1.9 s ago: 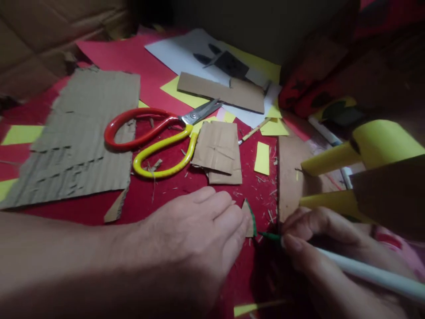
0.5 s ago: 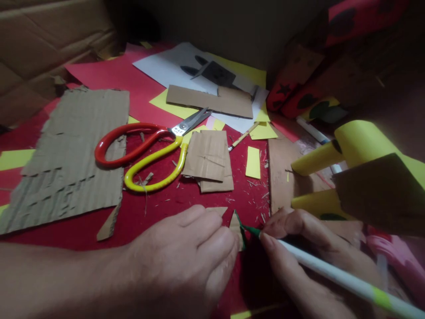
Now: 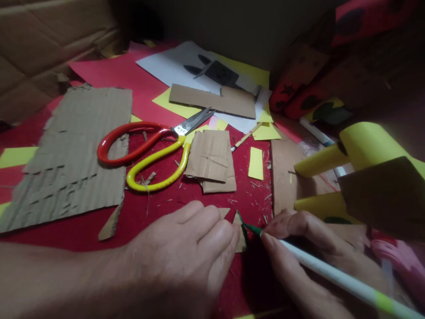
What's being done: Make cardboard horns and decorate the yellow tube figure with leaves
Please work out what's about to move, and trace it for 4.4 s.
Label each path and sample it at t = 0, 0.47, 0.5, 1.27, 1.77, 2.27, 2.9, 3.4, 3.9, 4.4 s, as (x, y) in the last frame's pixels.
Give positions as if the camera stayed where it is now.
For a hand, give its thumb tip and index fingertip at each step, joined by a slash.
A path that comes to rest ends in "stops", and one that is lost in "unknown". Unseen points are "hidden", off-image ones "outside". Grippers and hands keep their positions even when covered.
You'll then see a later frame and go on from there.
white marker with green tip: (335, 276) (327, 272) (327, 271) (328, 273) (328, 274) (328, 275) (332, 279) (332, 277) (332, 274) (332, 272)
left hand: (230, 251)/(235, 237) (231, 252)/(228, 250) (231, 251)/(228, 251) (229, 253)/(228, 253) (226, 253)/(230, 248) (230, 252)/(228, 251) (230, 254)/(231, 248) (227, 252)/(228, 251) (228, 251)/(226, 252) (227, 255)/(230, 251)
right hand: (268, 231)/(271, 249) (263, 228)/(263, 239) (263, 229)/(263, 240) (263, 226)/(263, 245) unknown

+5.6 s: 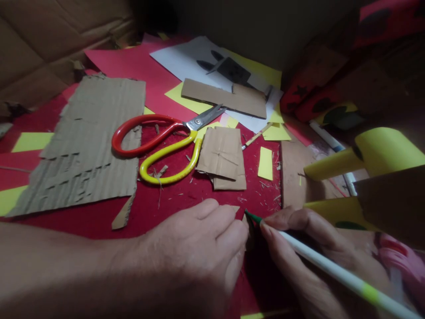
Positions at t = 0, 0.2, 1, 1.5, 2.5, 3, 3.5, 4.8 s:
white marker with green tip: (332, 268) (331, 266) (335, 272) (336, 269) (340, 265) (341, 264) (346, 268) (343, 268)
left hand: (243, 257)/(236, 252) (242, 255)/(234, 254) (242, 258)/(239, 249) (244, 256)/(237, 248) (243, 251)/(237, 249) (243, 251)/(237, 249) (242, 252)/(238, 249) (244, 261)/(246, 246)
right hand: (269, 221)/(269, 233) (271, 221)/(269, 234) (269, 224)/(270, 243) (272, 221)/(271, 237) (271, 221)/(273, 238) (271, 222)/(274, 238) (274, 223)/(277, 237) (275, 224)/(274, 240)

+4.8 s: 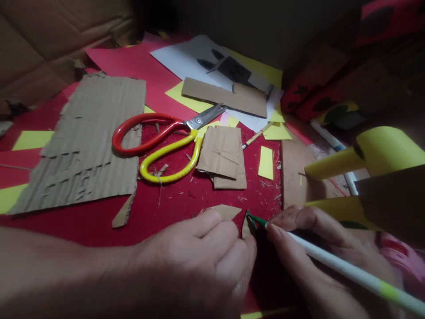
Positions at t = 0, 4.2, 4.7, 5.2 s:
left hand: (244, 260)/(246, 245) (243, 251)/(247, 243) (243, 255)/(246, 246) (244, 259)/(246, 249)

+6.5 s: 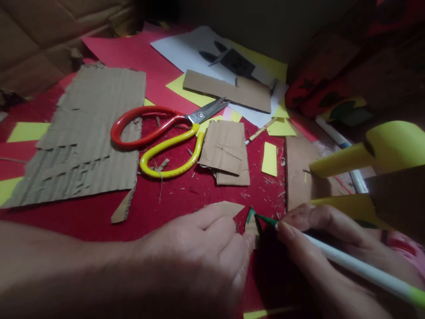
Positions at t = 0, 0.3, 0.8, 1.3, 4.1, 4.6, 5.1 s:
white marker with green tip: (360, 268) (354, 266) (364, 271) (359, 272) hidden hidden (355, 284)
left hand: (243, 258)/(247, 245) (248, 251)/(249, 241) (247, 252)/(247, 245) (249, 265)/(248, 248) (246, 268)/(243, 259) (247, 262)/(242, 254) (249, 264)/(243, 256)
right hand: (284, 221)/(285, 231) (279, 223)/(279, 229) (282, 225)/(284, 237) (286, 232)/(285, 236) unknown

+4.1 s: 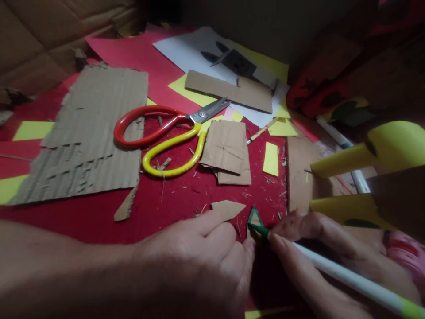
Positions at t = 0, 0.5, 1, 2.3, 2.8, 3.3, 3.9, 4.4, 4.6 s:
white marker with green tip: hidden hidden (357, 283) hidden hidden (396, 283) (402, 297) (390, 306) (381, 300)
left hand: (248, 267)/(244, 258) (249, 261)/(244, 253) (251, 263)/(244, 255) (249, 269)/(253, 248) (244, 263)/(247, 250) (251, 249)/(254, 240) (258, 202)/(254, 205) (257, 207)/(249, 210) (254, 207)/(249, 210)

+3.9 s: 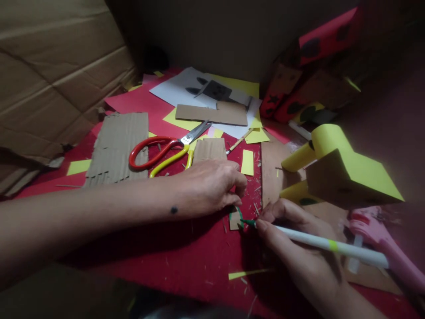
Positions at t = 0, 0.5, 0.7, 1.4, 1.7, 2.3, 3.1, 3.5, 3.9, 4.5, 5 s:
white marker with green tip: (315, 241) (306, 246) (303, 244) (303, 246) (304, 246) (304, 244) (306, 244) (302, 240) (307, 245) stops
left hand: (236, 198)/(234, 200) (237, 201)/(231, 205) (235, 202)/(231, 204) (236, 205)/(230, 205) (235, 205)/(230, 205) (237, 203)/(232, 205) (235, 203)/(230, 205) stops
right hand: (256, 218)/(268, 236) (251, 220)/(258, 238) (249, 221)/(258, 238) (248, 223)/(254, 241) (248, 223)/(254, 240) (247, 224)/(254, 239) (248, 224)/(259, 244) (246, 219)/(254, 235) (249, 224)/(259, 244) (249, 225)/(258, 243) (248, 228)/(256, 244)

